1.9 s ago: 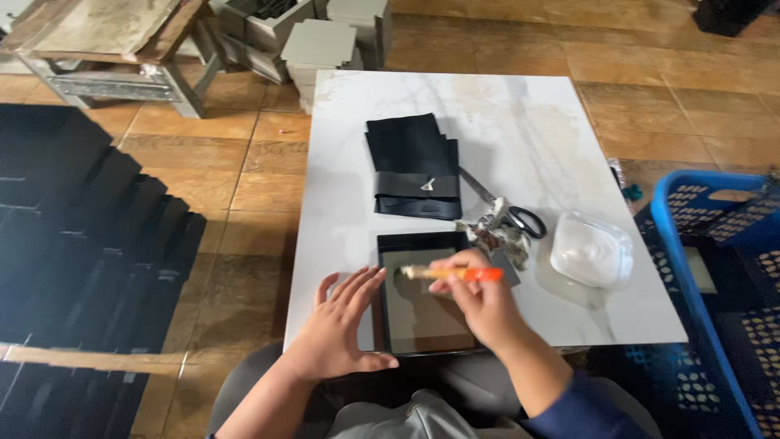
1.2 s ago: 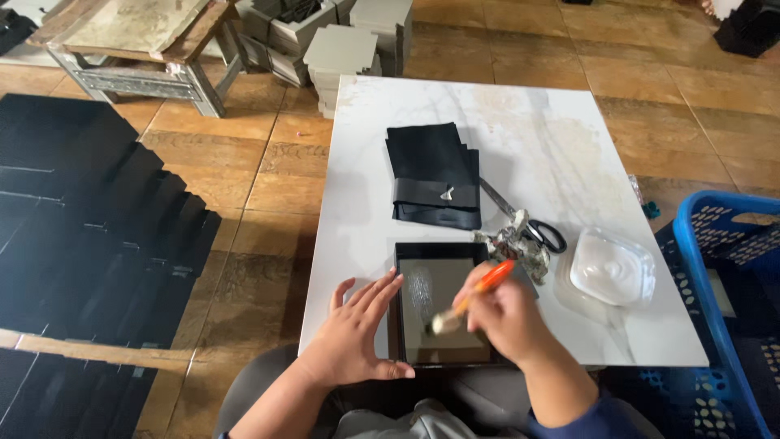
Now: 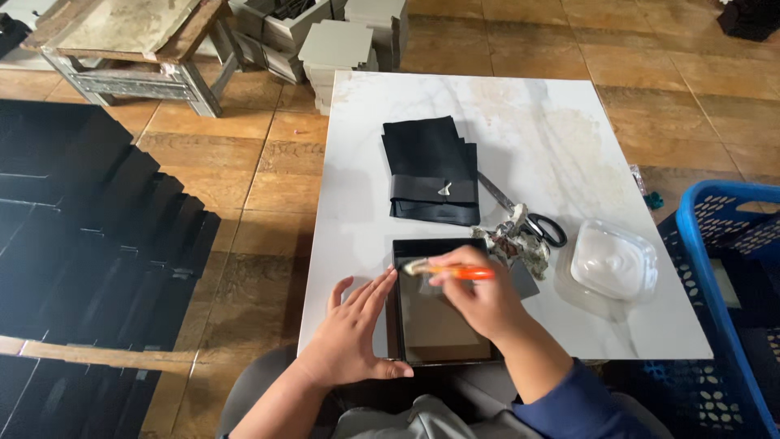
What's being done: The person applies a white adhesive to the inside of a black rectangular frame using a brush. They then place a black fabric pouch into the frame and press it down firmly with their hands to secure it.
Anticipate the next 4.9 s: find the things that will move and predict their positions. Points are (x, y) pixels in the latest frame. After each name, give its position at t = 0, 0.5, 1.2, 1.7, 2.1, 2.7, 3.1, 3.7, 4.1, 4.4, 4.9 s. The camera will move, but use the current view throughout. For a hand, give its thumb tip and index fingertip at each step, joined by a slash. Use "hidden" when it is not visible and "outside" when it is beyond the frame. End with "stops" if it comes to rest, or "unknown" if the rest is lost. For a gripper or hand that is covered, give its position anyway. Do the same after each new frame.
orange-handled paintbrush: (448, 271) (491, 289) (632, 247) (656, 249) (670, 251) (499, 307) (488, 308) (452, 305) (481, 273) (500, 281) (484, 284)
left hand: (413, 380)/(391, 274) (412, 381)/(391, 275) (412, 382)/(404, 298) (409, 391)/(401, 304) (409, 390)/(403, 304) (410, 387)/(403, 290) (410, 389)/(402, 289) (410, 389)/(394, 284) stops
right hand: (441, 276)/(439, 268) (488, 282)/(476, 299) (652, 237)/(632, 244) (671, 227)/(658, 240) (681, 238)/(668, 246) (494, 317)/(481, 320) (481, 301)/(474, 306) (443, 303)/(440, 316) (477, 273)/(466, 267) (496, 278)/(487, 275) (475, 291)/(469, 275)

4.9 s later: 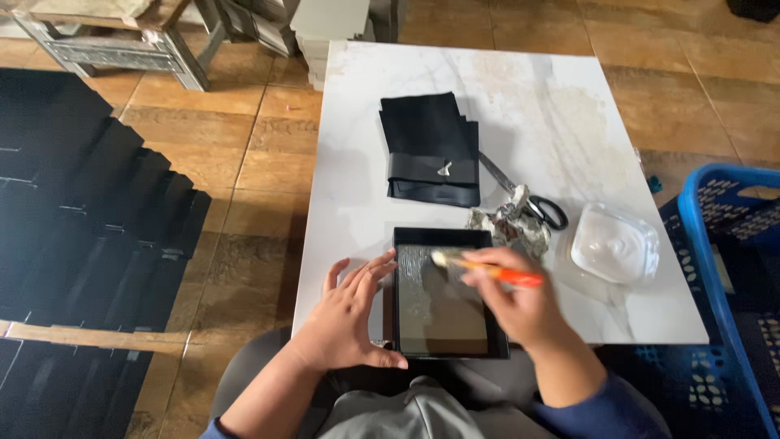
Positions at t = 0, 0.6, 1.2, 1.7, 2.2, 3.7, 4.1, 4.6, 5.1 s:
orange-handled paintbrush: (486, 268) (459, 280) (475, 326) (481, 298) (497, 287) (493, 264) (530, 276) (441, 290) (454, 314)
right hand: (476, 275)/(471, 259) (451, 280)/(435, 272) (467, 331)/(463, 325) (472, 300)/(466, 307) (490, 287)/(487, 285) (477, 254)/(493, 270) (524, 285)/(509, 267) (438, 301)/(427, 278) (451, 328)/(432, 308)

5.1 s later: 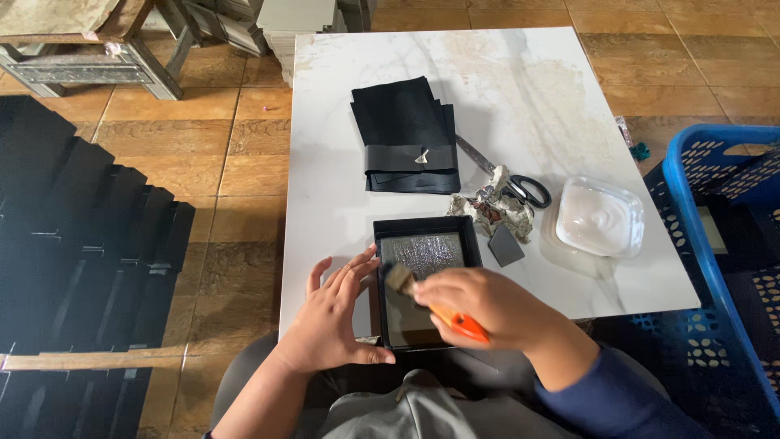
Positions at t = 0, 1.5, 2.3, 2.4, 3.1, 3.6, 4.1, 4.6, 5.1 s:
orange-handled paintbrush: (436, 305) (410, 291) (441, 259) (444, 231) (556, 268) (467, 282) (459, 303) (475, 265) (462, 273)
right hand: (435, 319)/(414, 301) (403, 299)/(401, 275) (438, 251)/(453, 264) (446, 221)/(462, 237) (562, 260)/(547, 258) (462, 290)/(458, 274) (453, 304)/(453, 297) (465, 251)/(475, 273) (452, 266)/(459, 268)

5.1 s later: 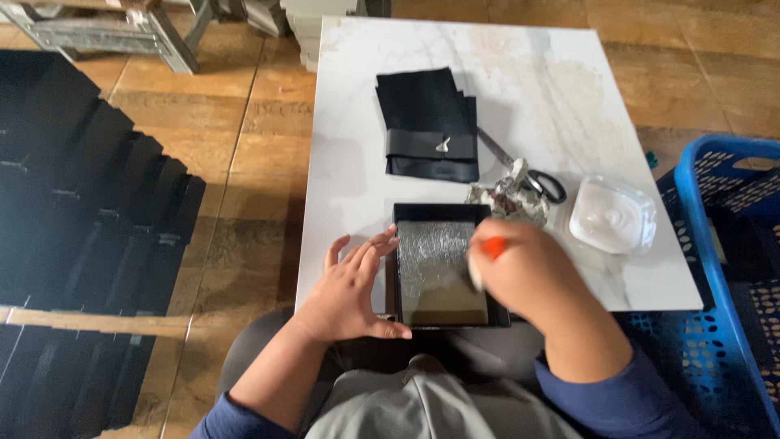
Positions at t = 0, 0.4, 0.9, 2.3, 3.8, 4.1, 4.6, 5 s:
orange-handled paintbrush: (485, 256) (498, 275) (457, 242) (508, 281) (454, 295) (442, 290) (425, 301) (454, 285)
left hand: (415, 347)/(394, 245) (417, 346)/(396, 245) (417, 348)/(399, 243) (416, 347)/(397, 243) (379, 259)/(388, 233) (379, 260)/(386, 234) (360, 253)/(384, 234) (370, 257)/(383, 237)
right hand: (475, 249)/(481, 251) (491, 266)/(498, 285) (452, 251)/(443, 242) (501, 280)/(490, 286) (442, 309)/(438, 282) (434, 302)/(431, 280) (416, 316)/(412, 290) (445, 293)/(444, 273)

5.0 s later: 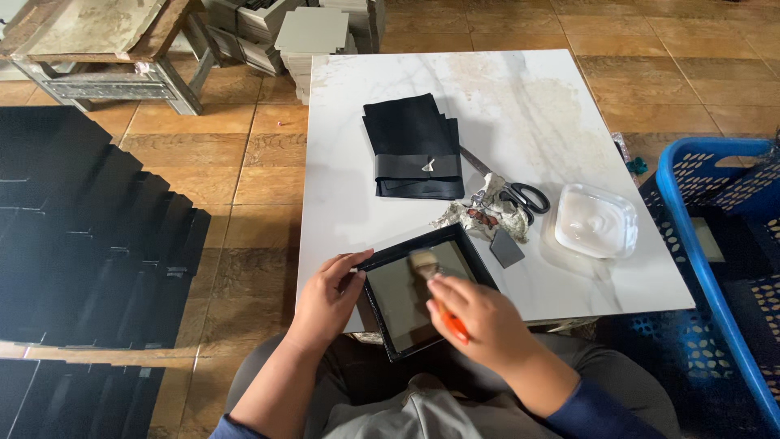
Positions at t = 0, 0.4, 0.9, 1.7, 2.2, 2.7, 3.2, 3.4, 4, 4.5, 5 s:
orange-handled paintbrush: (440, 296) (447, 286) (435, 295) (444, 296) (443, 288) (444, 213) (499, 260) (459, 289) (438, 262) (461, 262) (493, 282)
shallow black rectangular box: (429, 289) (440, 292) (443, 300) (445, 297) stops
left hand: (359, 274)/(372, 255) (386, 322)/(377, 306) (398, 281)/(397, 234) (407, 302)/(392, 242) (404, 301)/(382, 246) stops
right hand: (432, 304)/(430, 286) (441, 296)/(437, 275) (429, 307)/(426, 282) (433, 307)/(431, 281) (434, 293)/(434, 276) (440, 205)/(454, 226) (493, 257)/(486, 254) (449, 295)/(444, 295) (430, 270)/(421, 271) (455, 276)/(442, 277) (484, 290)/(478, 293)

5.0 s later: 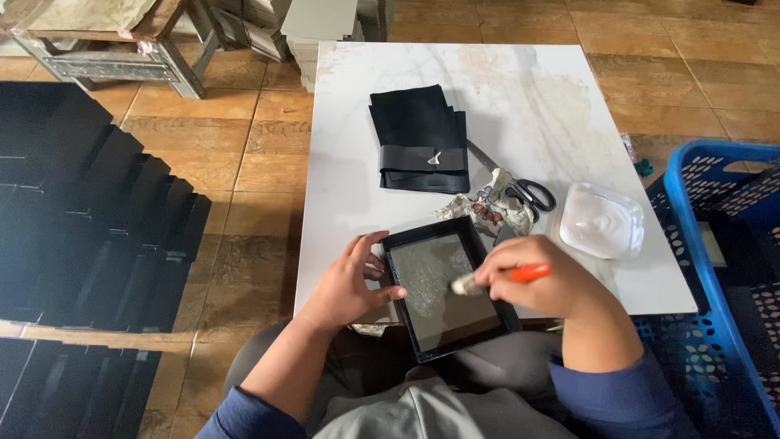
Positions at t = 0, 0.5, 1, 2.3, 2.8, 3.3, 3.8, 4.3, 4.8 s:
orange-handled paintbrush: (500, 278) (482, 257) (488, 274) (437, 297) (459, 232) (479, 306) (461, 290) (472, 295) (463, 299)
right hand: (489, 286)/(484, 288) (476, 259)/(466, 258) (471, 270)/(478, 278) (431, 303)/(423, 286) (448, 229)/(469, 250) (465, 308)/(471, 301) (448, 295)/(457, 292) (459, 302)/(467, 296) (448, 308)/(459, 309)

